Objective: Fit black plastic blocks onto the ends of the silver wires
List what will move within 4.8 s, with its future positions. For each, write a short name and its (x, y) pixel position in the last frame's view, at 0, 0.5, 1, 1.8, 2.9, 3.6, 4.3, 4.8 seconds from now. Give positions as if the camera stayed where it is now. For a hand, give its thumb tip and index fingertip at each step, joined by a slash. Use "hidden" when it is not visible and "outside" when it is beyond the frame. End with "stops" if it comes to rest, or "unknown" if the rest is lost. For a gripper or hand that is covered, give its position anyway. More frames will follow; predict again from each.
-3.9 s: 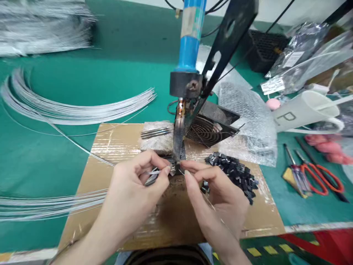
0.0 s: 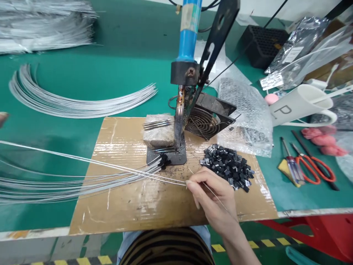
thin solder wire: (212, 192) (205, 199) (199, 193) (203, 188) (200, 185) stops
pair of silver wires: (83, 159) (90, 168) (96, 166) (93, 168) (88, 168) stops
right hand: (188, 182)/(190, 194) (179, 188)/(180, 196) (181, 183)/(179, 193) (183, 177)/(174, 175) (178, 178)/(174, 183) (180, 178)/(175, 183) (180, 176)/(175, 182) (181, 175)/(176, 182)

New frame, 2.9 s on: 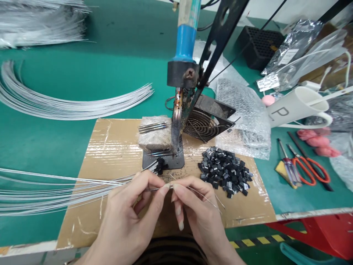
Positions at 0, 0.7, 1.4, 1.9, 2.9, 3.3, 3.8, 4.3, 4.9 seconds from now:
thin solder wire: (199, 193) (198, 192) (198, 192) (197, 193) (200, 193) (201, 191) (201, 191) (206, 198) (238, 215)
pair of silver wires: (76, 179) (77, 177) (77, 177) (78, 179) (78, 177) (79, 174) (80, 175) (81, 178) (83, 178)
left hand: (163, 189)/(163, 198) (165, 189)/(164, 199) (165, 187)/(166, 198) (166, 187)/(168, 193) (168, 186)/(169, 194) (171, 190)/(169, 199) (170, 186)/(168, 194) (168, 185)/(168, 188) (165, 182)/(163, 185)
right hand: (176, 186)/(171, 191) (178, 186)/(173, 190) (178, 183)/(173, 190) (179, 183)/(173, 190) (176, 186)/(173, 191) (179, 188)/(178, 198) (180, 184)/(177, 191) (190, 180)/(178, 185) (204, 178)/(202, 175)

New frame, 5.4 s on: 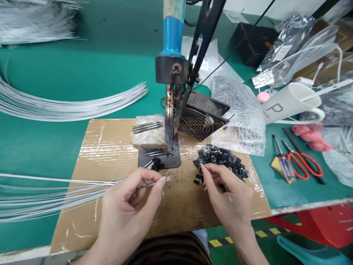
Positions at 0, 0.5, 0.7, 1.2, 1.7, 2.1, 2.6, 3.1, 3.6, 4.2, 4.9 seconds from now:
thin solder wire: (227, 195) (220, 188) (216, 191) (210, 194) (208, 195) (196, 182) (203, 188) (203, 185) stops
pair of silver wires: (72, 181) (74, 179) (75, 178) (77, 177) (76, 177) (76, 172) (77, 166) (77, 163) (77, 162) (75, 161) (74, 162)
small black plastic block: (201, 171) (185, 175) (180, 176) (173, 179) (173, 178) (172, 171) (169, 162) stops
left hand: (160, 183)/(158, 185) (160, 181)/(161, 184) (163, 180)/(163, 185) (167, 181)/(167, 186) (168, 180)/(170, 187) (165, 173)/(164, 178) (164, 164)/(163, 167) (163, 160)/(163, 163) stops
right hand: (205, 169)/(202, 169) (185, 170)/(185, 171) (182, 171)/(180, 172) (176, 176)/(173, 176) (180, 174)/(175, 173) (202, 174)/(193, 164) (186, 170)/(189, 183) (183, 165)/(188, 176) stops

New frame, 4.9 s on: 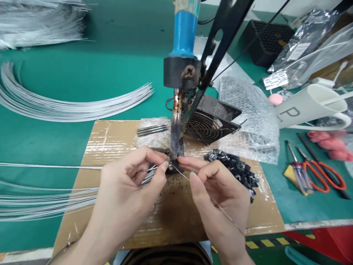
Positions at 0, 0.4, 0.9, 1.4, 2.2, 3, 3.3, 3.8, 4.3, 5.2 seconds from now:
thin solder wire: (211, 197) (210, 197) (210, 198) (209, 198) (209, 199) (207, 202) (205, 201) stops

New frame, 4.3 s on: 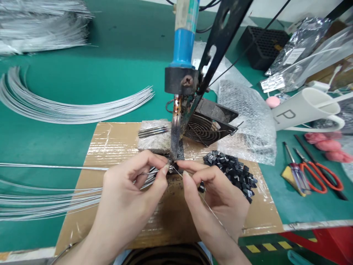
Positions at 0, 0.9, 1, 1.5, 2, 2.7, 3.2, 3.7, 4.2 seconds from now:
thin solder wire: (202, 198) (202, 199) (202, 199) (232, 194) (248, 198) (246, 191) (227, 206) (205, 226) (202, 227)
pair of silver wires: (77, 168) (76, 168) (76, 168) (66, 191) hidden hidden hidden hidden hidden
small black plastic block: (173, 169) (173, 170) (173, 170) (161, 168) hidden hidden hidden hidden hidden
pair of silver wires: hidden hidden hidden hidden hidden (69, 115) (25, 125) (55, 162) (53, 168)
left hand: (166, 171)/(167, 174) (167, 171)/(168, 176) (166, 171)/(167, 174) (148, 184)/(157, 182) (125, 151)/(127, 147) (120, 97)/(114, 86) (105, 120)/(103, 124) (135, 201)/(126, 210) (141, 190)/(136, 199)
right hand: (185, 178)/(188, 190) (185, 178)/(186, 189) (184, 179)/(186, 190) (215, 175)/(219, 185) (232, 176)/(235, 185) (234, 182)/(236, 184) unknown

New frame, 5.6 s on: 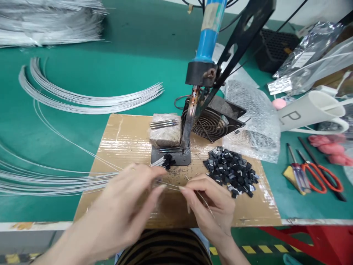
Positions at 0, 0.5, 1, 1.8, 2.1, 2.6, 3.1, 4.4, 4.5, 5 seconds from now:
thin solder wire: (202, 198) (206, 196) (223, 184) (209, 193) (209, 192) (208, 188) (207, 187) (208, 189) (208, 189) (209, 187)
pair of silver wires: (91, 155) (109, 158) (92, 154) (101, 164) (100, 165) (100, 164) (99, 163) (98, 167) (98, 167) (99, 163)
left hand: (154, 187)/(165, 175) (174, 183)/(171, 191) (160, 194)/(151, 206) (175, 179)/(173, 189) (174, 179)/(172, 187) (175, 181)/(173, 191) (175, 180)/(174, 189) (175, 178)/(174, 185) (176, 178)/(174, 186) (177, 182)/(175, 190)
right hand: (183, 188)/(183, 198) (187, 180)/(185, 189) (237, 179)/(206, 176) (184, 178)/(177, 176) (183, 180)/(180, 179) (186, 180)/(182, 186) (188, 177)/(182, 185) (186, 177)/(181, 178) (186, 178)/(181, 180) (187, 181)/(186, 189)

